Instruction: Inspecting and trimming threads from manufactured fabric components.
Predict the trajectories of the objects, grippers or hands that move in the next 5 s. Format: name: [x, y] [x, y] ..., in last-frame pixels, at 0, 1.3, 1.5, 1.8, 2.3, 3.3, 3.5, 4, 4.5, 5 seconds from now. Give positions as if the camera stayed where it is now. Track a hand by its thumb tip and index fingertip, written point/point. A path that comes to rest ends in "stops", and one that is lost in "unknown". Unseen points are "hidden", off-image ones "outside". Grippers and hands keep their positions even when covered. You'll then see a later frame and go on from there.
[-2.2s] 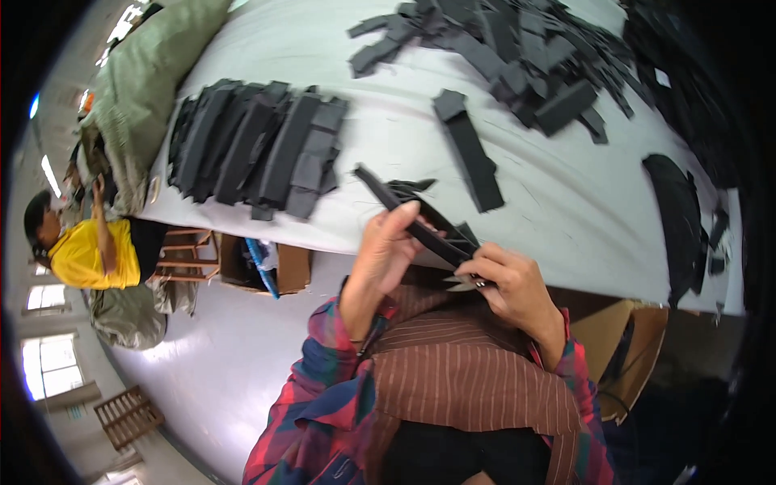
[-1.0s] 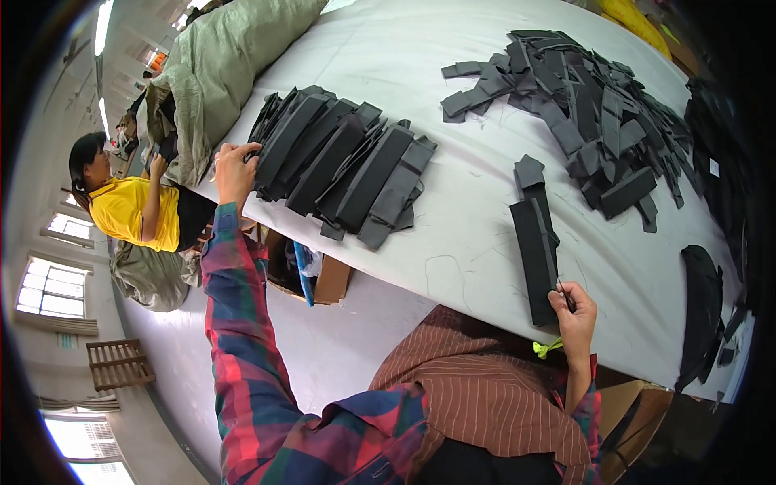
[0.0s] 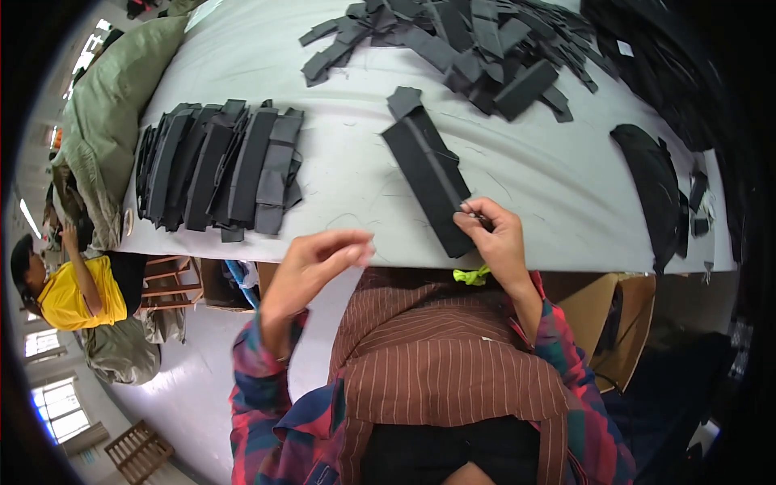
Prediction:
dark gray fabric strap: [430, 188] [398, 224] [398, 227] [399, 229] [391, 226] [384, 219] [386, 221] [387, 220] [398, 210] [383, 231]
thread snips with green ribbon: [478, 218] [461, 243] [456, 243] [453, 248] [479, 238] [431, 235] [420, 234] [424, 233] [423, 239] [423, 245]
left hand: [358, 252]/[366, 240] [423, 255]/[410, 203] [426, 259]/[410, 207] [425, 261]/[410, 210] [407, 249]/[395, 227] [399, 252]/[385, 216] [407, 258]/[389, 224] [412, 252]/[399, 220] [408, 237]/[408, 206] [375, 268]/[395, 227]
right hand: [457, 216]/[461, 218] [464, 250]/[466, 240] [464, 252]/[470, 246] [463, 254]/[469, 250] [468, 242]/[468, 239] [437, 244]/[439, 226] [426, 243]/[432, 230] [432, 239]/[437, 236] [437, 252]/[435, 248] [436, 252]/[437, 241]

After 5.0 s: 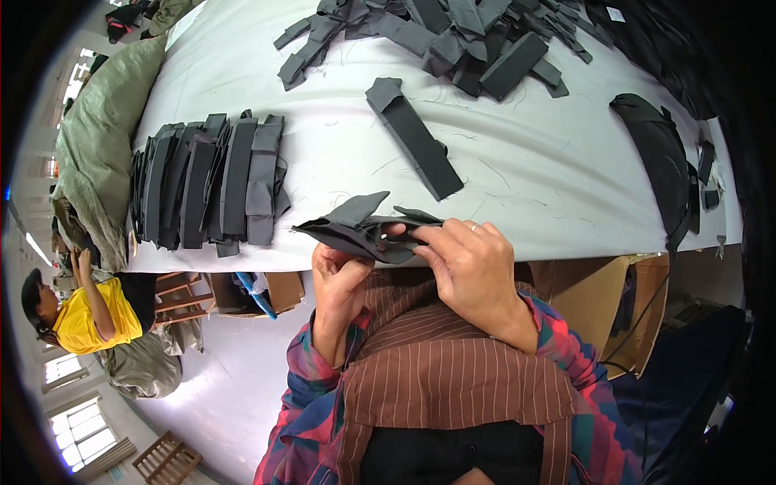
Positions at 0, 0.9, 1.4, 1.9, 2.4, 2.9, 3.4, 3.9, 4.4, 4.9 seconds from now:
dark gray fabric strap: [366, 233] [376, 223] [407, 244] [399, 262] [399, 263] [394, 268] [387, 248] [387, 249] [391, 253] [394, 256]
thread snips with green ribbon: [410, 244] [440, 220] [422, 216] [439, 198] [423, 193] [442, 198] [430, 251] [421, 258] [416, 265] [412, 265]
left hand: [362, 272]/[378, 228] [372, 227]/[355, 221] [407, 245]/[390, 200] [406, 249]/[396, 201] [402, 253]/[398, 204] [399, 248]/[400, 208] [371, 242]/[392, 239] [371, 247]/[393, 243] [373, 251]/[396, 244] [380, 250]/[400, 245]
right hand: [424, 250]/[424, 238] [451, 223]/[445, 215] [425, 225]/[425, 205] [441, 203]/[444, 189] [436, 196]/[436, 183] [447, 200]/[448, 190] [425, 257]/[422, 242] [425, 264]/[426, 254] [418, 271]/[417, 261] [421, 270]/[419, 259]

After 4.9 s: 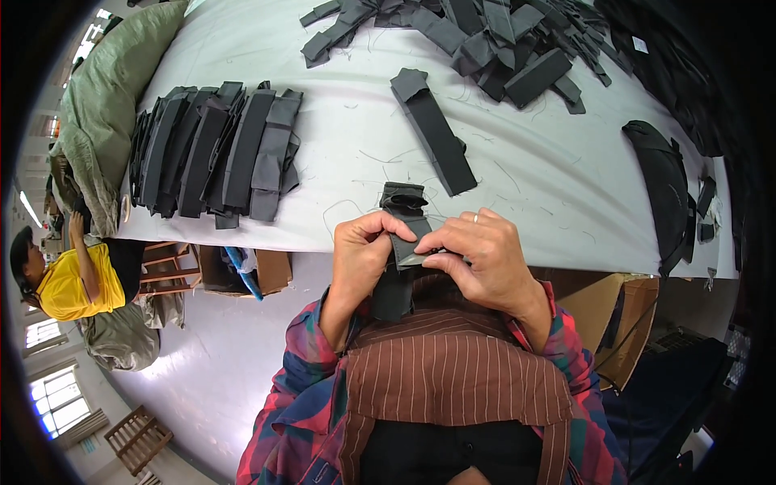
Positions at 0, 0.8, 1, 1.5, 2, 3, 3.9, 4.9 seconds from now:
dark gray fabric strap: [401, 246] [407, 267] [411, 267] [411, 269] [405, 265] [406, 255] [436, 282] [426, 253]
thread snips with green ribbon: [422, 256] [435, 254] [428, 253] [423, 261] [447, 258] [452, 214] [522, 236] [462, 255]
left hand: [388, 238]/[409, 236] [412, 265]/[399, 226] [420, 269]/[406, 227] [415, 271]/[406, 231] [403, 267]/[400, 232] [347, 214]/[400, 223] [433, 312]/[424, 271] [410, 237]/[426, 229]
right hand: [431, 262]/[430, 250] [440, 257]/[436, 246] [430, 254]/[435, 250] [429, 258]/[434, 254] [450, 257]/[456, 254] [432, 231]/[438, 206] [483, 217]/[484, 228] [444, 262]/[447, 255]

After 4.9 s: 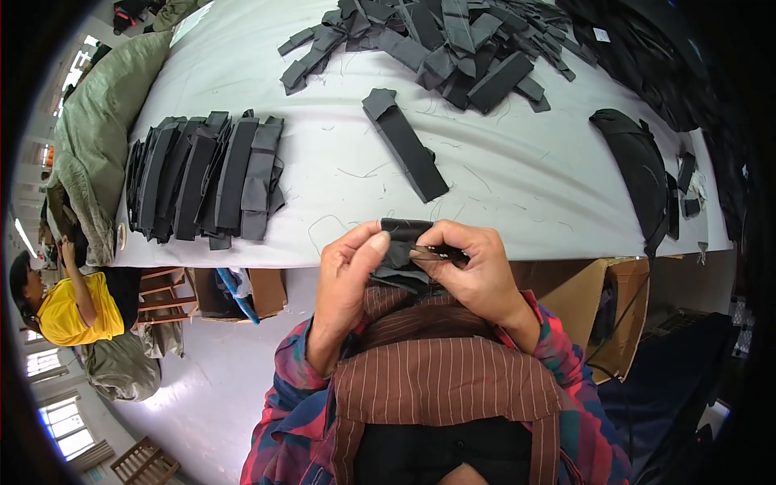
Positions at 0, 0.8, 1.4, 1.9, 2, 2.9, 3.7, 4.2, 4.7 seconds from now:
dark gray fabric strap: [403, 255] [396, 258] [399, 260] [400, 261] [400, 262] [403, 271] [380, 225] stops
thread snips with green ribbon: [436, 253] [450, 230] [440, 239] [436, 240] [436, 240] [428, 230] [412, 254] stops
left hand: [386, 241]/[401, 232] [384, 245]/[394, 246] [388, 247]/[395, 247] [389, 249]/[394, 249] [389, 250]/[394, 250] [393, 264]/[397, 263] [392, 255]/[374, 248] stops
right hand: [420, 261]/[422, 254] [460, 238]/[451, 220] [455, 244]/[444, 228] [454, 243]/[444, 231] [453, 244]/[443, 232] [436, 238]/[434, 225] [419, 263]/[416, 246] [413, 267]/[413, 252] [420, 263]/[419, 247]

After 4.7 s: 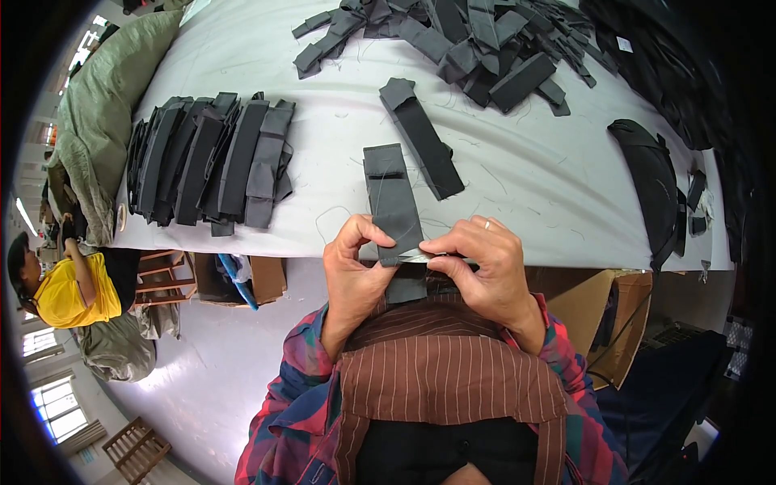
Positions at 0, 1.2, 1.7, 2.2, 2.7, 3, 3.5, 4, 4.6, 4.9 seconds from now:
dark gray fabric strap: [394, 221] [388, 220] [401, 223] [402, 222] [407, 229] [407, 228] [411, 235] [419, 233] [420, 238] [423, 245]
thread snips with green ribbon: [424, 253] [447, 244] [445, 220] [439, 271] [438, 224] [442, 233] [443, 233] [433, 231] [434, 236] [431, 238]
left hand: [405, 251]/[385, 244] [392, 246]/[372, 240] [404, 256]/[392, 248] [388, 236]/[392, 224] [402, 251]/[396, 230] [400, 250]/[394, 229] [406, 255]/[401, 237] [410, 260]/[412, 239] [412, 262]/[414, 244] [415, 266]/[415, 247]
right hand: [432, 263]/[432, 247] [443, 254]/[446, 243] [426, 237]/[431, 226] [429, 268]/[422, 261] [432, 232]/[437, 217] [437, 235]/[442, 225] [439, 240]/[445, 229] [431, 240]/[438, 227] stops

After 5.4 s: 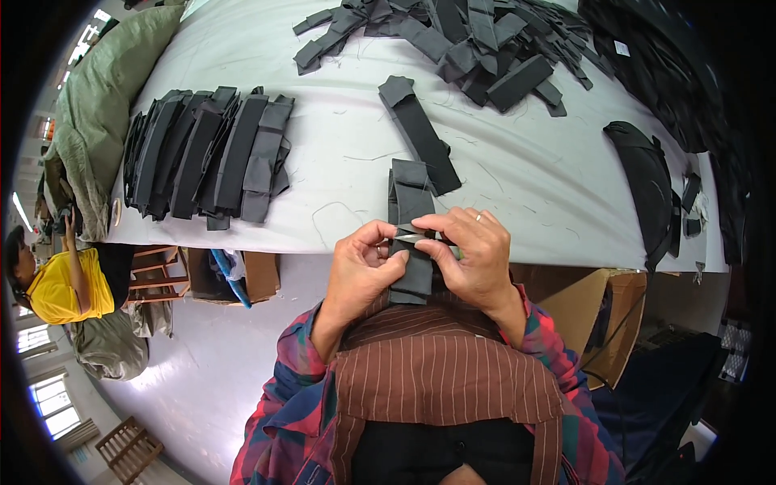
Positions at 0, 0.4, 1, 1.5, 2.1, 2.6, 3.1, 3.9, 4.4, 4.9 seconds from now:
dark gray fabric strap: [411, 230] [409, 233] [403, 227] [401, 226] [389, 244] [406, 259] [417, 268] [399, 220] [415, 209] [418, 210]
thread snips with green ribbon: [422, 234] [418, 231] [420, 237] [416, 236] [485, 206] [479, 191] [511, 197] [478, 178] [462, 218] [452, 221]
left hand: [406, 254]/[405, 237] [407, 258]/[405, 240] [402, 256]/[401, 240] [399, 260]/[397, 242] [375, 282]/[378, 249] [382, 308]/[391, 278] [370, 272]/[383, 233] [407, 194]/[400, 178] [421, 187]/[405, 175] [426, 195]/[411, 175]
right hand: [421, 244]/[424, 225] [425, 238]/[431, 228] [421, 247]/[427, 233] [425, 245]/[431, 231] [468, 215]/[470, 204] [453, 192]/[462, 180] [473, 200]/[466, 190] [462, 182]/[460, 162] [465, 227]/[468, 212] [460, 227]/[465, 219]

